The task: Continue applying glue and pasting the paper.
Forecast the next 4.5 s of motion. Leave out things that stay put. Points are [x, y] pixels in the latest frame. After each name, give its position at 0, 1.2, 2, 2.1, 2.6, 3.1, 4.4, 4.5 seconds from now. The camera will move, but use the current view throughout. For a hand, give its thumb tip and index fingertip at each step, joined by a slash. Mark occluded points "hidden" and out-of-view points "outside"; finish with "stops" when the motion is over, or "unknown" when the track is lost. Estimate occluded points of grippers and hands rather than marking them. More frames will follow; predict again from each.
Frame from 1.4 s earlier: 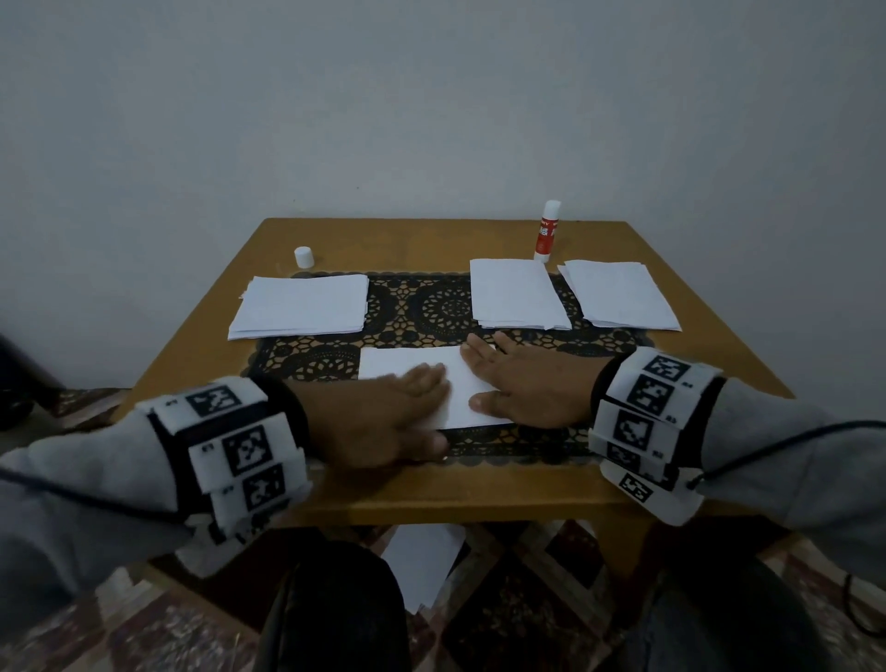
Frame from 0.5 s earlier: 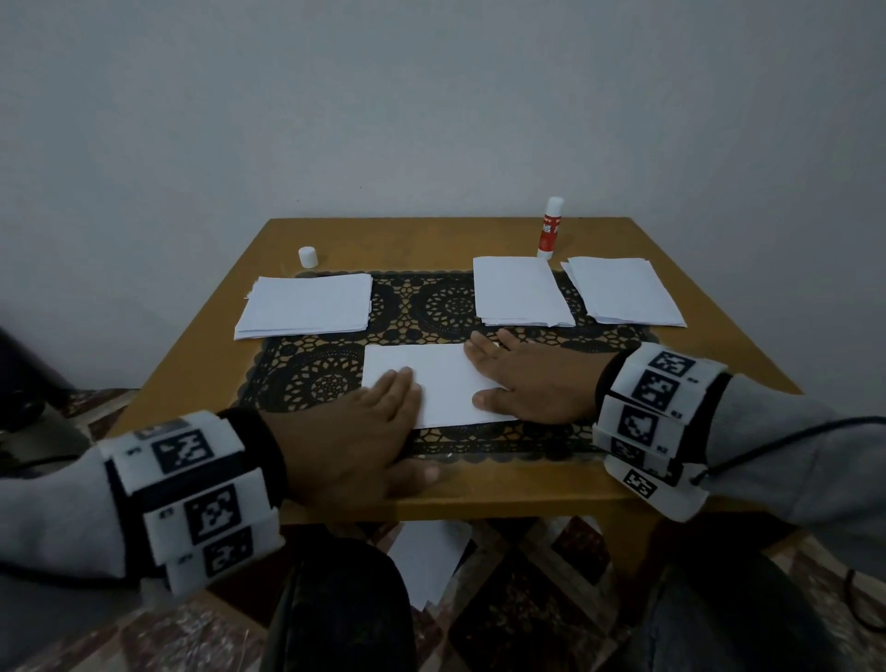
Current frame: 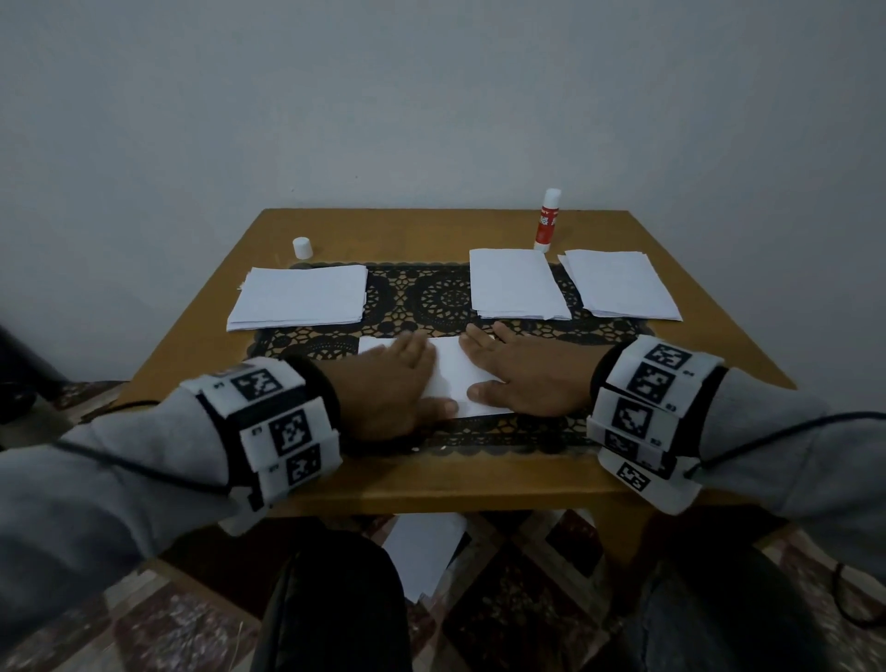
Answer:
white glued paper sheet: [446, 376] [423, 379] [423, 378] [424, 378] [430, 379] [376, 292] [300, 291] [306, 289]
left hand: [458, 407]/[435, 345] [407, 388]/[407, 327] [412, 373]/[410, 316] [410, 375]/[400, 323] [379, 342]/[381, 335] [320, 240]/[333, 249] [262, 323]/[265, 290] [286, 308]/[291, 273]
right hand: [467, 388]/[463, 335] [446, 387]/[438, 336] [455, 395]/[441, 342] [455, 389]/[449, 340] [467, 378]/[487, 335] [451, 308]/[462, 317] [405, 277]/[408, 290] [465, 269]/[468, 284]

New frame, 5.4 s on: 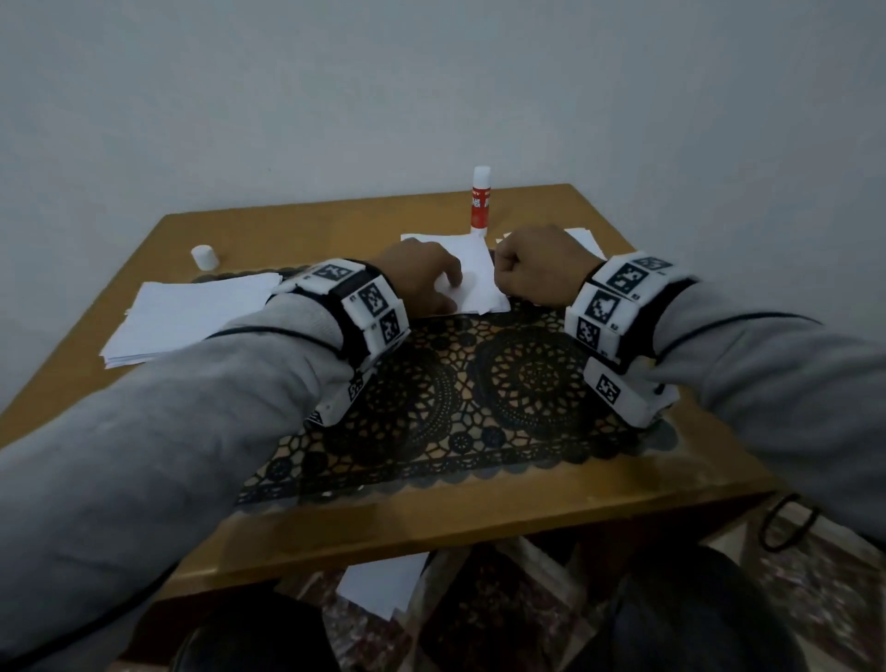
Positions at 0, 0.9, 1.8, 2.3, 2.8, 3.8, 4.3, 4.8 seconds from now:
white paper sheet: [460, 273] [460, 268] [327, 403] [317, 404] [299, 385] [282, 415] [266, 416] [287, 421]
red and white glue stick: [479, 201] [479, 201] [479, 201] [479, 201] [478, 201] [309, 303] [275, 316] [359, 316]
left hand: [457, 300]/[458, 278] [422, 282]/[430, 282] [254, 410]/[292, 405] [282, 428]/[356, 384] [292, 435]/[361, 384] [339, 450]/[348, 390] [352, 457]/[350, 394] [356, 452]/[343, 409]
right hand: [506, 272]/[512, 284] [531, 278]/[545, 278] [531, 283]/[548, 282] [526, 276]/[541, 276] [465, 215]/[485, 209] [286, 308]/[319, 302] [250, 329]/[269, 313] [340, 320]/[354, 306]

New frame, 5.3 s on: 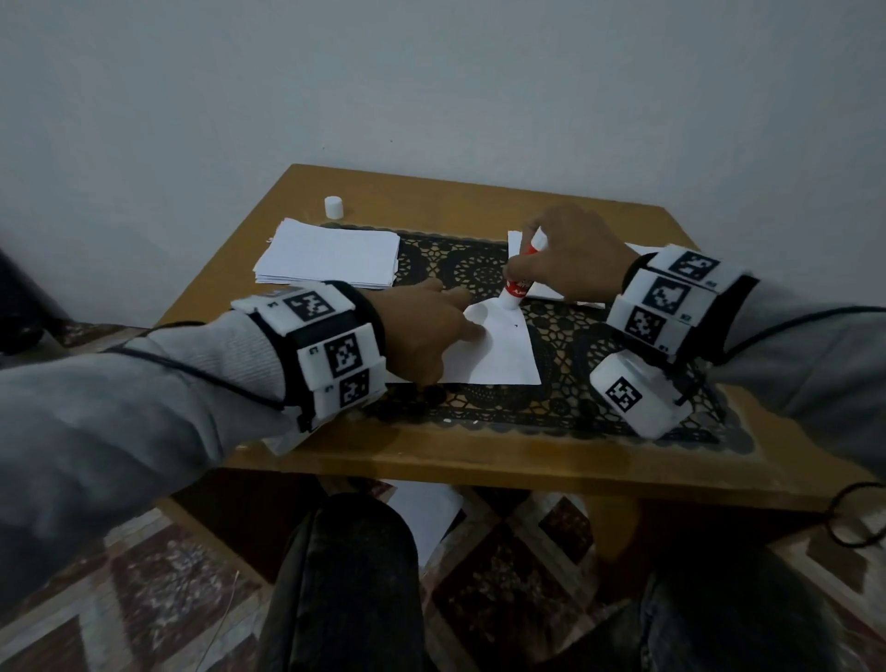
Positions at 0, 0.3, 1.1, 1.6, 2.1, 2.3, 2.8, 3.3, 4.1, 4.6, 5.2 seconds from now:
white paper sheet: [471, 346] [471, 348] [474, 350] [466, 349] [460, 343] [460, 342] [462, 331] [482, 302] [477, 344] [473, 356] [473, 357]
red and white glue stick: [523, 269] [518, 276] [521, 296] [532, 334] [590, 308] [592, 313] [596, 310] [575, 322] [579, 330] [538, 288] [500, 283]
left hand: [436, 368]/[487, 328] [435, 357]/[492, 327] [438, 354]/[489, 322] [435, 362]/[478, 324] [440, 390]/[450, 299] [445, 388]/[449, 301] [450, 363]/[445, 299] [487, 318]/[478, 255] [451, 324]/[472, 325] [462, 362]/[454, 329] [465, 358]/[478, 318]
right hand: [506, 265]/[528, 266] [499, 274]/[518, 269] [500, 290]/[516, 288] [505, 336]/[526, 336] [563, 300]/[593, 309] [565, 301]/[590, 312] [567, 298]/[590, 305] [550, 309]/[567, 314] [550, 312]/[567, 319] [513, 276]/[532, 279] [483, 283]/[495, 284]

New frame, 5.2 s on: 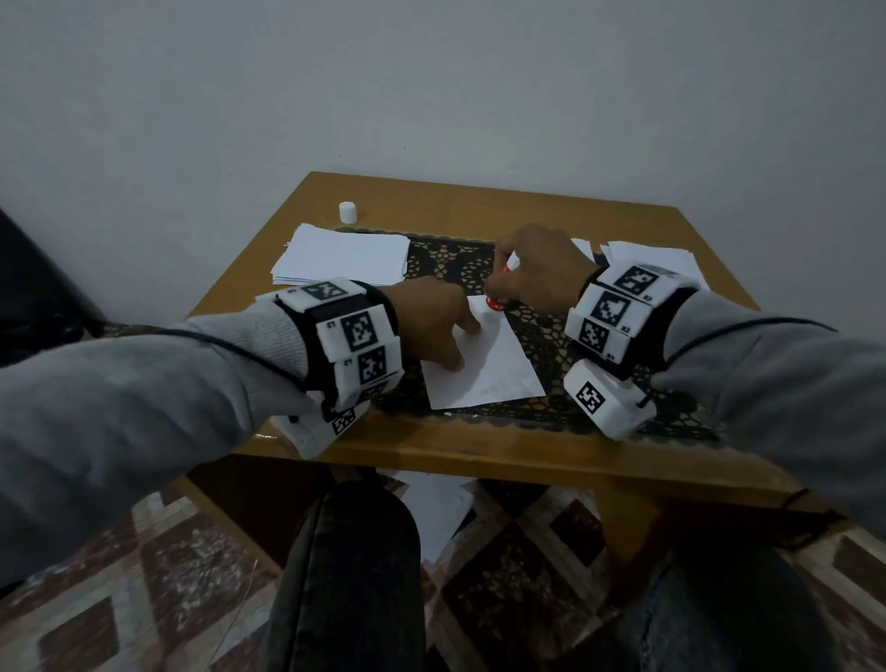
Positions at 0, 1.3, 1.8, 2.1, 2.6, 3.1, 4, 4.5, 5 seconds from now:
white paper sheet: [476, 355] [492, 355] [499, 333] [493, 353] [485, 355] [491, 353] [470, 325] [461, 330] [491, 345]
red and white glue stick: [503, 283] [583, 315] [588, 292] [548, 299] [535, 320] [592, 358] [514, 198] [505, 201] [505, 201]
left hand: [468, 355]/[482, 317] [470, 339]/[460, 304] [438, 298]/[476, 286] [464, 356]/[450, 328] [463, 361]/[496, 326] [469, 364]/[493, 325] [465, 364]/[472, 323] [464, 364]/[468, 327] [465, 363]/[468, 330]
right hand: [486, 284]/[498, 284] [548, 302]/[566, 319] [551, 277]/[574, 291] [518, 290]/[533, 298] [508, 314]/[523, 319] [568, 370]/[565, 359] [503, 220]/[518, 199] [515, 214]/[535, 196] [631, 307]/[647, 290]

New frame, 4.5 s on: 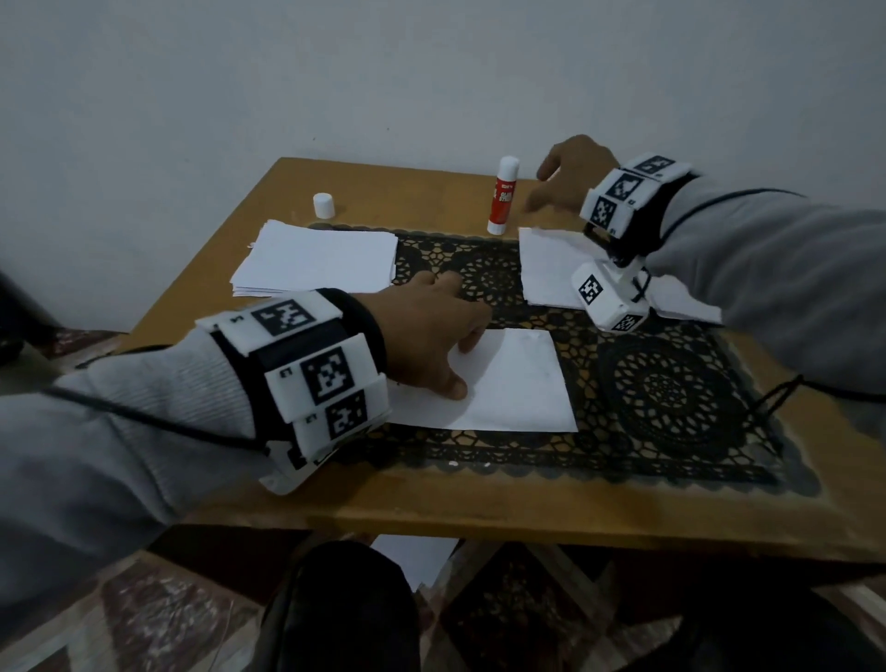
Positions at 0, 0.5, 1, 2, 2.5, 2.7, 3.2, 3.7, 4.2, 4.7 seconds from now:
white paper sheet: [479, 380] [530, 415] [532, 407] [533, 417] [589, 498] [589, 498] [589, 498] [589, 498] [589, 498] hidden
white paper sheet: [682, 298] [682, 298] [699, 278] [764, 248] [656, 211] [574, 265] [513, 365] [504, 385] [502, 398] [503, 405]
left hand: [468, 392]/[471, 345] [470, 392]/[472, 349] [470, 390]/[475, 351] [475, 386]/[479, 344] [486, 214]/[468, 192] [455, 233]/[455, 236] [416, 308]/[379, 343] [407, 334]/[375, 359] [406, 346]/[378, 365] [409, 351]/[382, 370]
right hand: [519, 206]/[541, 185] [657, 315]/[673, 293] [664, 298]/[669, 298] [749, 228]/[758, 229] [672, 157]/[704, 149] [616, 217]/[630, 217] [560, 353]/[581, 362] [557, 372]/[571, 388] [555, 382]/[573, 395] [549, 384]/[586, 400]

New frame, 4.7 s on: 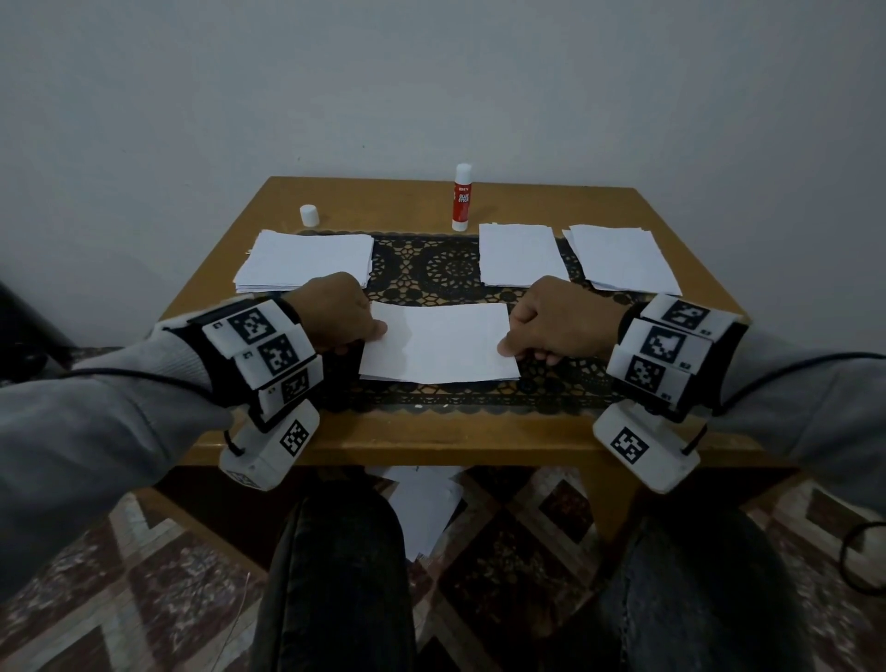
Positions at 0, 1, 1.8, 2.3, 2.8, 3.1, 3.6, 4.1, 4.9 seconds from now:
white paper sheet: [439, 342] [439, 335] [435, 343] [437, 345] [440, 345] [435, 345] [438, 345] [409, 344] [435, 346]
left hand: [384, 327]/[361, 342] [386, 328]/[361, 338] [401, 377]/[412, 311] [401, 377]/[413, 311] [421, 360]/[420, 308] [442, 427]/[421, 349] [420, 366]/[408, 309] [396, 370]/[397, 300] [396, 371]/[400, 302]
right hand: [498, 345]/[525, 354] [494, 341]/[523, 344] [434, 466]/[440, 369] [465, 365]/[466, 310] [470, 371]/[470, 310] [469, 370]/[470, 311] [470, 371]/[470, 311] [402, 373]/[416, 305] [466, 373]/[487, 304]

